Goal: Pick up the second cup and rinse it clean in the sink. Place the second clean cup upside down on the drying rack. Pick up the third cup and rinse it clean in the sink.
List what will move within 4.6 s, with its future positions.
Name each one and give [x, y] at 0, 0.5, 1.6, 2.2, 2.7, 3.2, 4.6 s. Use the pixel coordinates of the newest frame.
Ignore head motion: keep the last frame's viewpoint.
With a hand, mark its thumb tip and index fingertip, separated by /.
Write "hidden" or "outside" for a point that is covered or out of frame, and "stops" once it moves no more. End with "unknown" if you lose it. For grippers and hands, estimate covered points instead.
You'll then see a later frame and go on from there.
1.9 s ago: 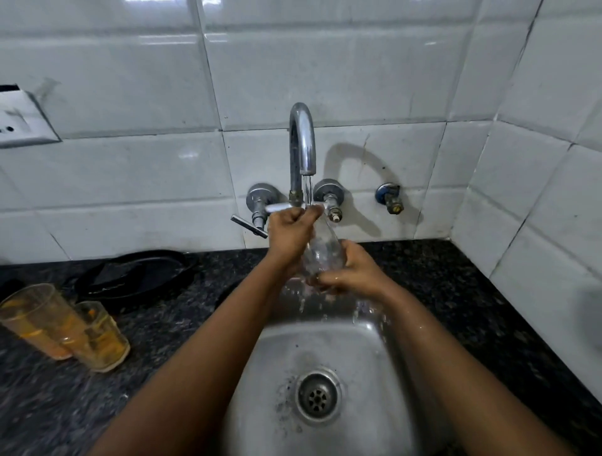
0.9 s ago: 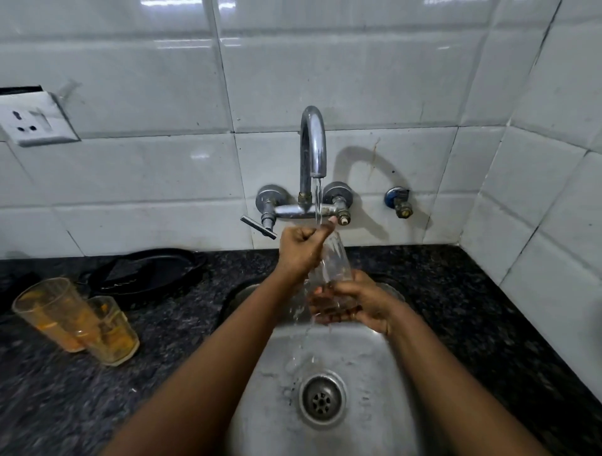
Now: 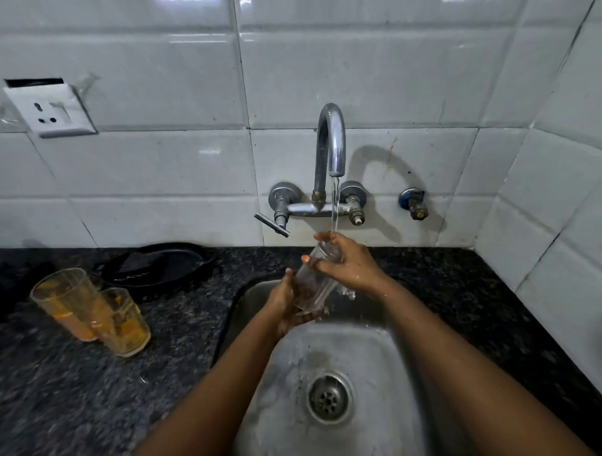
clear drinking glass: [316, 276] [330, 274] [320, 317] outside outside outside outside
short faceted glass: [120, 322] [120, 322] [120, 322] [120, 322] hidden hidden [277, 323]
left hand: [288, 267]/[310, 282] [284, 219]/[270, 229] [297, 337]/[303, 343] outside outside outside [116, 370]/[130, 394]
right hand: [305, 259]/[313, 234] [354, 270]/[327, 278] [286, 320]/[295, 249] [38, 263]/outside outside outside [255, 316]/[286, 336]

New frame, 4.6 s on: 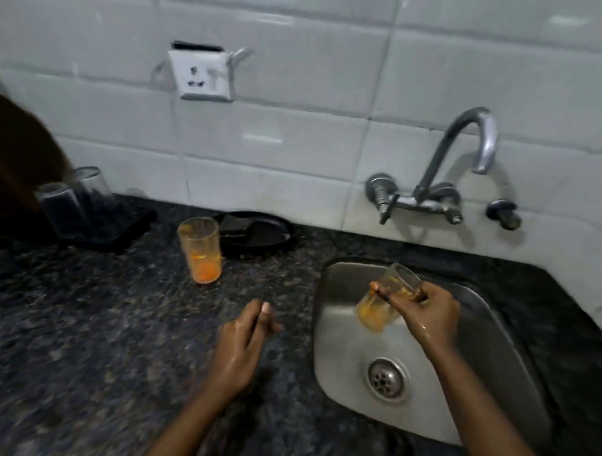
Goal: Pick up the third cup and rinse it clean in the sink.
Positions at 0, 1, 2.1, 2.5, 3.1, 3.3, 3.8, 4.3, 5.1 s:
short faceted glass: [387, 298] [432, 289] [425, 277] [430, 267] [442, 281] [426, 276] [438, 256] [439, 253] [431, 266]
left hand: [268, 309]/[273, 331] [372, 198]/[397, 230] [427, 290]/[433, 282] [438, 244]/[452, 257] [428, 241]/[431, 261] [438, 236]/[438, 251] [467, 246]/[459, 256] [453, 277]/[467, 267] [446, 232]/[446, 250]
right hand: [377, 287]/[404, 309] [426, 285]/[443, 263] [430, 297]/[421, 250] [429, 270]/[437, 234] [449, 299]/[442, 278] [432, 296]/[444, 256] [428, 275]/[439, 245] [442, 271]/[451, 235] [428, 291]/[438, 273]

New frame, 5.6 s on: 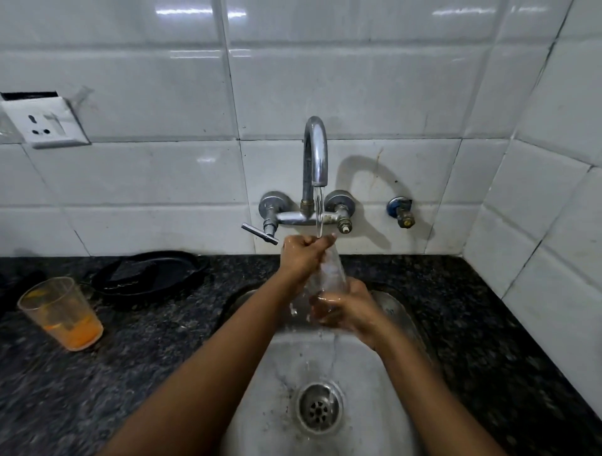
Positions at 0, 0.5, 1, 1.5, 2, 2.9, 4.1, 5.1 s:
short faceted glass: [325, 277] [324, 287] [323, 289] [322, 290] [327, 278] [323, 271] [318, 276] [324, 291]
left hand: [336, 236]/[325, 255] [336, 242]/[328, 261] [329, 245]/[325, 265] [323, 242]/[318, 268] [309, 333]/[345, 289] [331, 305]/[351, 268] [297, 238]/[305, 251] [283, 246]/[288, 248]
right hand: [309, 300]/[316, 289] [314, 314]/[337, 286] [311, 314]/[338, 280] [304, 313]/[319, 295] [328, 299]/[322, 258] [337, 285]/[328, 249] [310, 287]/[318, 274] [310, 311]/[319, 285]

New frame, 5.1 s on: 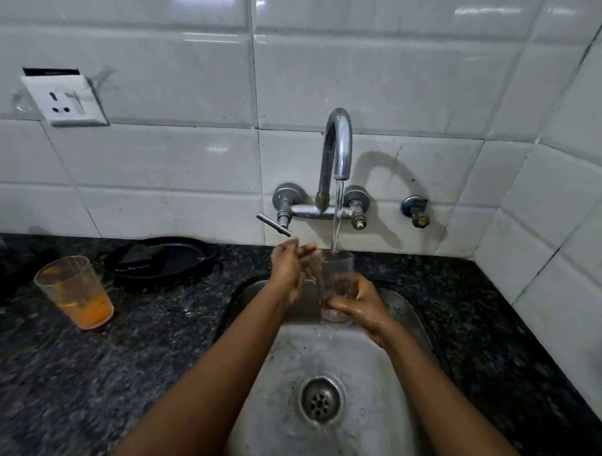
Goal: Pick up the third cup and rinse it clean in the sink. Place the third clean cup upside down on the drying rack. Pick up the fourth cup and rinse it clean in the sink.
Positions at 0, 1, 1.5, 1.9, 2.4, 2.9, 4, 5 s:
short faceted glass: [336, 286] [330, 294] [282, 301] [65, 232] outside outside [7, 240] [7, 240]
tall ribbed tumbler: [76, 292] [76, 292] [76, 292] [76, 292] [76, 292] [76, 292] [103, 335] [334, 320]
chrome tap lever handle: [274, 225] [274, 225] [274, 225] [274, 225] [274, 225] [274, 225] [274, 225] [283, 216]
left hand: [297, 239]/[301, 241] [310, 307]/[322, 303] [276, 360]/[279, 364] [55, 360]/[62, 362] outside outside outside/[4, 368] [292, 209]/[286, 245]
right hand: [321, 305]/[330, 280] [342, 306]/[330, 260] [281, 317]/[281, 259] [75, 259]/[68, 207] outside outside [91, 324]/[117, 341] [313, 319]/[341, 297]

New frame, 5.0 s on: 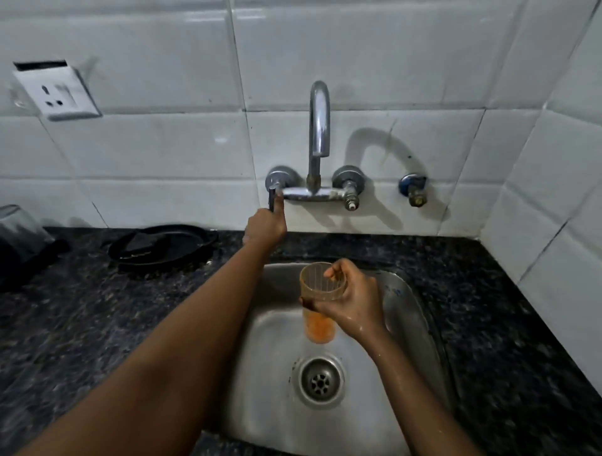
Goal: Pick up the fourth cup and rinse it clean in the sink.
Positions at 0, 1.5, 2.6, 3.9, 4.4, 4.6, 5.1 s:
tall ribbed tumbler: [321, 302] [315, 334] [323, 301] [333, 291] [321, 316] [329, 309] [327, 305]
chrome tap lever handle: [273, 200] [264, 210] stops
left hand: [281, 192]/[278, 229] [280, 348]/[292, 352] [320, 330]/[347, 316] [329, 251]/[329, 273] [322, 282]/[318, 292] [328, 274]/[322, 281] [325, 268]/[320, 275]
right hand: [298, 301]/[327, 280] [312, 298]/[299, 325] [330, 317]/[323, 275] [302, 306]/[324, 264] [315, 353]/[327, 287] [320, 340]/[330, 297] [318, 331]/[310, 324]

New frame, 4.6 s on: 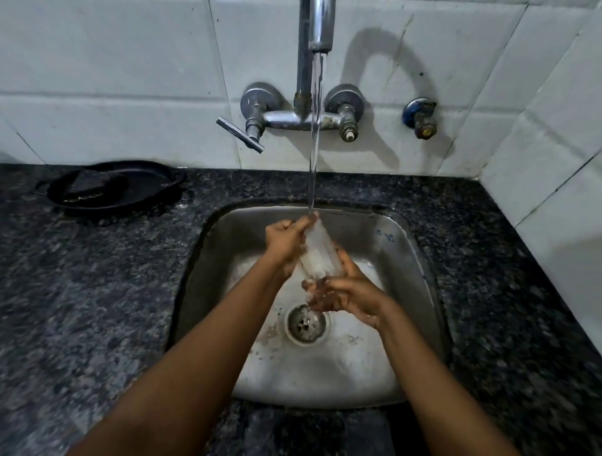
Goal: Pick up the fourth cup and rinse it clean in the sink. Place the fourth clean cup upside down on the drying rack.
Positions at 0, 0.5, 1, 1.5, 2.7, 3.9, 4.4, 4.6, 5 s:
tall ribbed tumbler: [320, 256] [317, 251] [319, 257] [317, 258] [290, 235] [313, 218] [305, 274] [279, 265] [100, 199]
left hand: [319, 217]/[311, 225] [316, 210]/[310, 218] [322, 213]/[314, 224] [290, 189]/[308, 205] [262, 204]/[274, 215] [250, 177]/[247, 184] [295, 299]/[307, 298] [269, 295]/[278, 293] [122, 291]/[125, 287]
right hand: [310, 289]/[320, 242] [309, 279]/[300, 272] [306, 279]/[302, 275] [297, 286]/[310, 257] [305, 228]/[301, 238] [318, 261]/[324, 215] [295, 299]/[281, 224] [273, 291]/[260, 214] [121, 228]/[86, 159]

